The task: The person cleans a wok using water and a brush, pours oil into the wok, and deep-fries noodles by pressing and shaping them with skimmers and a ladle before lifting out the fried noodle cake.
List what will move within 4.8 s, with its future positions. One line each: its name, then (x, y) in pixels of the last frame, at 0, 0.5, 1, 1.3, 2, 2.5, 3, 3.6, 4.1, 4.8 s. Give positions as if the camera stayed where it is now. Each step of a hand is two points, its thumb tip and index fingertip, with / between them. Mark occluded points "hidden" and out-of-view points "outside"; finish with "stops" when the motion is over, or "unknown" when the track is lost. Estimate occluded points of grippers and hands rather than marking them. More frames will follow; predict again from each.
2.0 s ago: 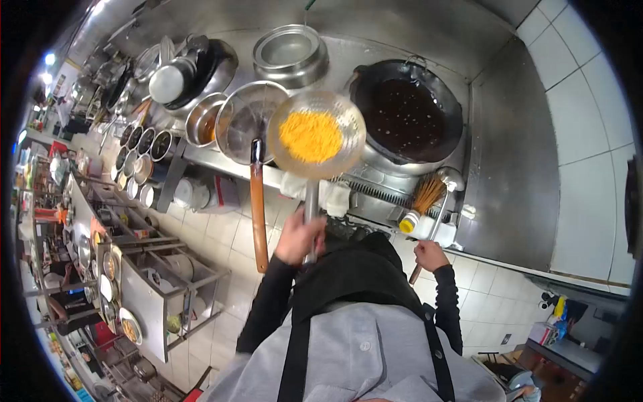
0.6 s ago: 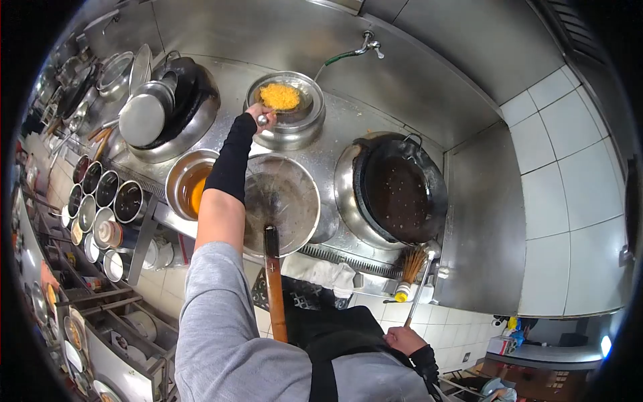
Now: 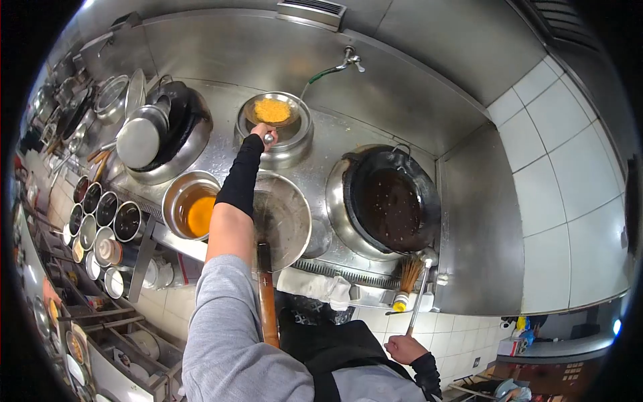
perforated steel skimmer: (273, 114) (296, 113) (303, 114) (288, 119) (276, 123) (279, 120) (284, 123) (366, 183) (382, 266) (341, 279)
yellow noodles: (272, 111) (292, 113) (299, 115) (285, 117) (271, 116) (278, 117) (286, 120) (370, 177) (386, 257) (336, 267)
left hand: (273, 128)/(270, 127) (291, 126)/(290, 125) (295, 128)/(293, 126) (281, 131)/(278, 130) (263, 135)/(260, 136) (263, 132)/(260, 134) (270, 135)/(268, 138) (335, 210)/(345, 218) (363, 308)/(365, 307) (338, 314)/(334, 315)
right hand: (385, 346)/(391, 349) (392, 351)/(397, 354) (393, 347)/(397, 350) (394, 350)/(398, 353) (386, 342)/(390, 344) (382, 334)/(388, 337) (387, 331)/(391, 333) (407, 323)/(410, 323) (417, 328)/(419, 328) (396, 352)/(399, 350)

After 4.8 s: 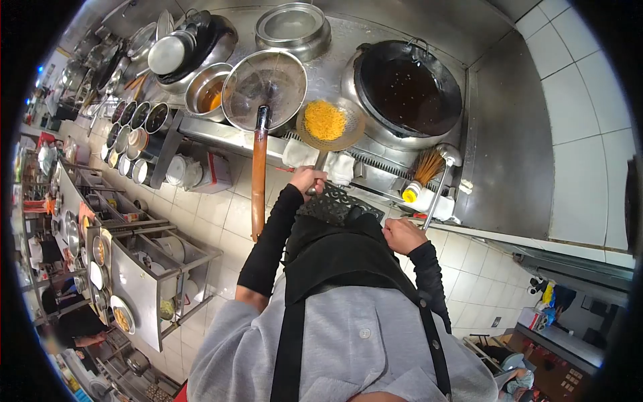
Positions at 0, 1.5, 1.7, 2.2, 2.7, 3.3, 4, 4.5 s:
perforated steel skimmer: (330, 133) (336, 82) (337, 63) (345, 57) (346, 53) (360, 95) (345, 123) (359, 104)
yellow noodles: (325, 120) (334, 95) (336, 29) (346, 30) (347, 41) (353, 99) (347, 102) (347, 110)
left hand: (325, 173)/(321, 174) (344, 155)/(341, 157) (348, 141)/(345, 142) (356, 139)/(352, 137) (354, 130)/(353, 127) (349, 167)/(348, 161) (340, 183)/(340, 181) (347, 177)/(347, 170)
right hand: (386, 231)/(391, 231) (399, 218)/(402, 221) (403, 207)/(406, 211) (405, 204)/(406, 206) (393, 189)/(396, 191) (370, 96)/(371, 91) (353, 81)/(360, 77) (352, 99)/(357, 91)

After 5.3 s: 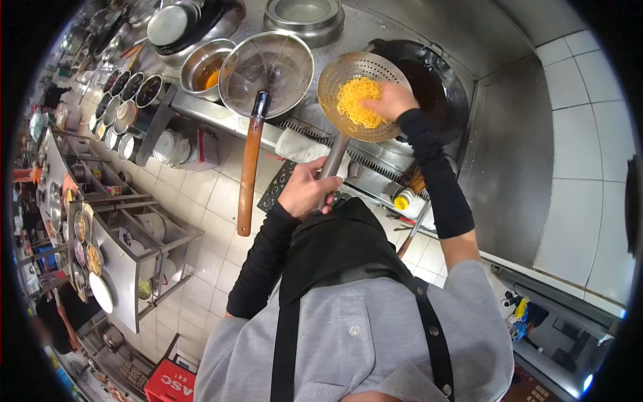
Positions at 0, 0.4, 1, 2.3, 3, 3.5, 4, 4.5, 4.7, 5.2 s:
perforated steel skimmer: (359, 109) (356, 112) (358, 115) (357, 91) (369, 66) (412, 96) (430, 67) (440, 65) (414, 47) (422, 34)
yellow noodles: (359, 102) (347, 106) (349, 107) (336, 88) (351, 68) (398, 88) (411, 90) (415, 97) stops
long steel ladle: (423, 213) (423, 213) (423, 213) (423, 213) (423, 213) (481, 201) (469, 203) (508, 157) (505, 155) (521, 187)
left hand: (341, 182)/(344, 172) (339, 184)/(339, 177) (336, 181)/(335, 179) (358, 154)/(356, 154) (366, 123)/(364, 123) (401, 130)/(399, 132) (401, 101)/(404, 79) (415, 109)/(411, 89) (402, 90)/(398, 79) (393, 95)/(392, 76)
right hand: (374, 99)/(379, 86) (366, 99)/(365, 92) (360, 102)/(367, 94) (356, 205)/(358, 209) (371, 208)/(371, 208) (416, 228)/(418, 224) (409, 241)/(407, 246) (445, 192)/(442, 195) (447, 185)/(445, 188) (456, 232)/(456, 239)

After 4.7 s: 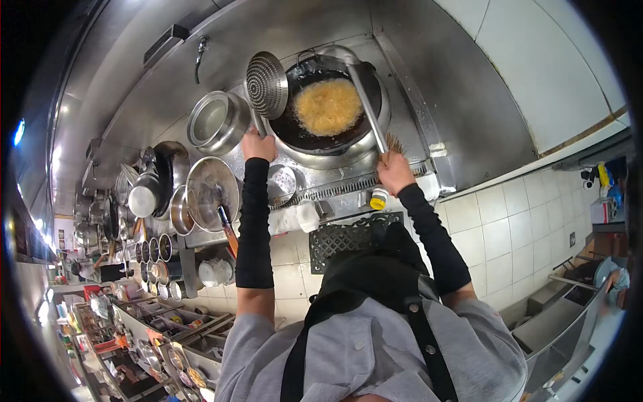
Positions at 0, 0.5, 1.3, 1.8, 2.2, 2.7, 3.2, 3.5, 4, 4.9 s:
perforated steel skimmer: (265, 88) (242, 87) (241, 136) (270, 185) (272, 182) (271, 184) (271, 184) (278, 182) (266, 174) (279, 76)
long steel ladle: (363, 95) (390, 109) (412, 116) (416, 165) (406, 170) (406, 170) (406, 170) (408, 169) (422, 137) (344, 85)
left hand: (269, 137)/(264, 130) (242, 163)/(237, 148) (256, 206)/(256, 205) (279, 233)/(284, 235) (269, 236)/(264, 231) (341, 270)/(346, 239) (306, 248)/(302, 242) (279, 238)/(278, 242) (269, 222)/(269, 225) (277, 117)/(268, 113)
right hand: (379, 162)/(383, 165) (412, 199)/(420, 204) (414, 202)/(421, 208) (419, 226)/(428, 229) (394, 227)/(394, 218) (361, 249)/(369, 252) (403, 247)/(402, 248) (421, 240)/(431, 228) (415, 215)/(420, 221) (364, 125)/(366, 118)

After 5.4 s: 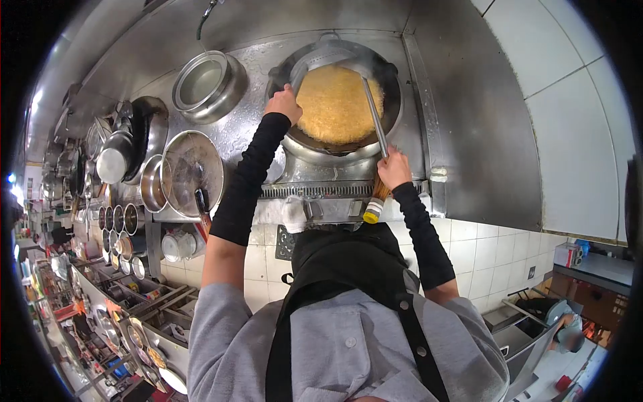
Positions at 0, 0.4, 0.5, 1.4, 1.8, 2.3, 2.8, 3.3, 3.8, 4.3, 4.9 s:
perforated steel skimmer: (316, 60) (299, 59) (292, 54) (295, 55) (309, 67) (293, 63) (316, 70) (302, 67) (317, 80) (307, 72) (300, 71)
long steel ladle: (372, 103) (384, 113) (379, 100) (375, 94) (375, 106) (379, 96) (376, 120) (373, 102) (383, 133) (374, 109) (377, 107)
left hand: (293, 104)/(287, 91) (283, 124)/(271, 106) (281, 111)/(269, 98) (286, 113)/(276, 102) (293, 114)/(287, 104) (285, 120)/(275, 111) (297, 123)/(289, 112) (290, 123)/(282, 116) (292, 129)/(287, 114) (293, 125)/(285, 118) (285, 131)/(278, 124)
right hand: (384, 160)/(387, 151) (393, 182)/(397, 170) (391, 158)/(394, 149) (390, 151)/(393, 142) (393, 161)/(396, 152) (392, 155)/(395, 149) (384, 176)/(389, 170) (388, 157)/(388, 151) (388, 196)/(392, 184) (387, 162)/(389, 154) (390, 162)/(392, 156)

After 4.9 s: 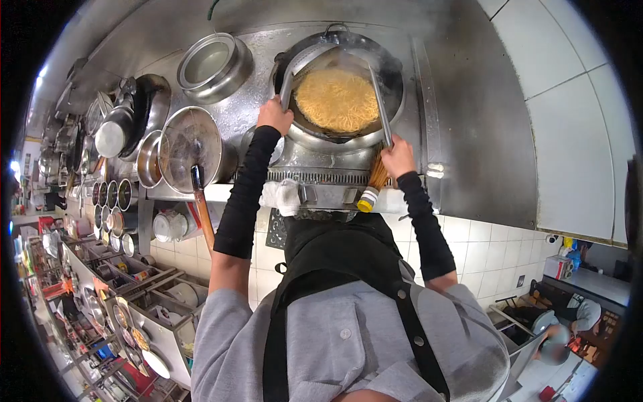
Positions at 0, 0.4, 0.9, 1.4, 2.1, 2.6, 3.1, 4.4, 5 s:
perforated steel skimmer: (306, 56) (316, 62) (310, 60) (316, 54) (315, 66) (309, 60) (322, 69) (313, 61) (312, 66)
long steel ladle: (379, 96) (379, 107) (384, 104) (383, 117) (382, 113) (376, 96) (384, 116) (387, 104) (384, 102)
left hand: (287, 111)/(280, 105) (295, 112)/(288, 106) (290, 111)/(284, 105) (293, 104)/(288, 99) (295, 119)/(288, 115) (298, 112)/(293, 113) (302, 120)/(296, 118) (293, 113)/(287, 114) (294, 120)/(290, 120)
right hand: (389, 150)/(390, 144) (384, 165)/(387, 157) (383, 168)/(388, 160) (379, 178)/(382, 169) (384, 171)/(387, 168) (390, 146)/(391, 139) (389, 172)/(390, 168) (385, 152)/(388, 151) (385, 154)/(385, 150)

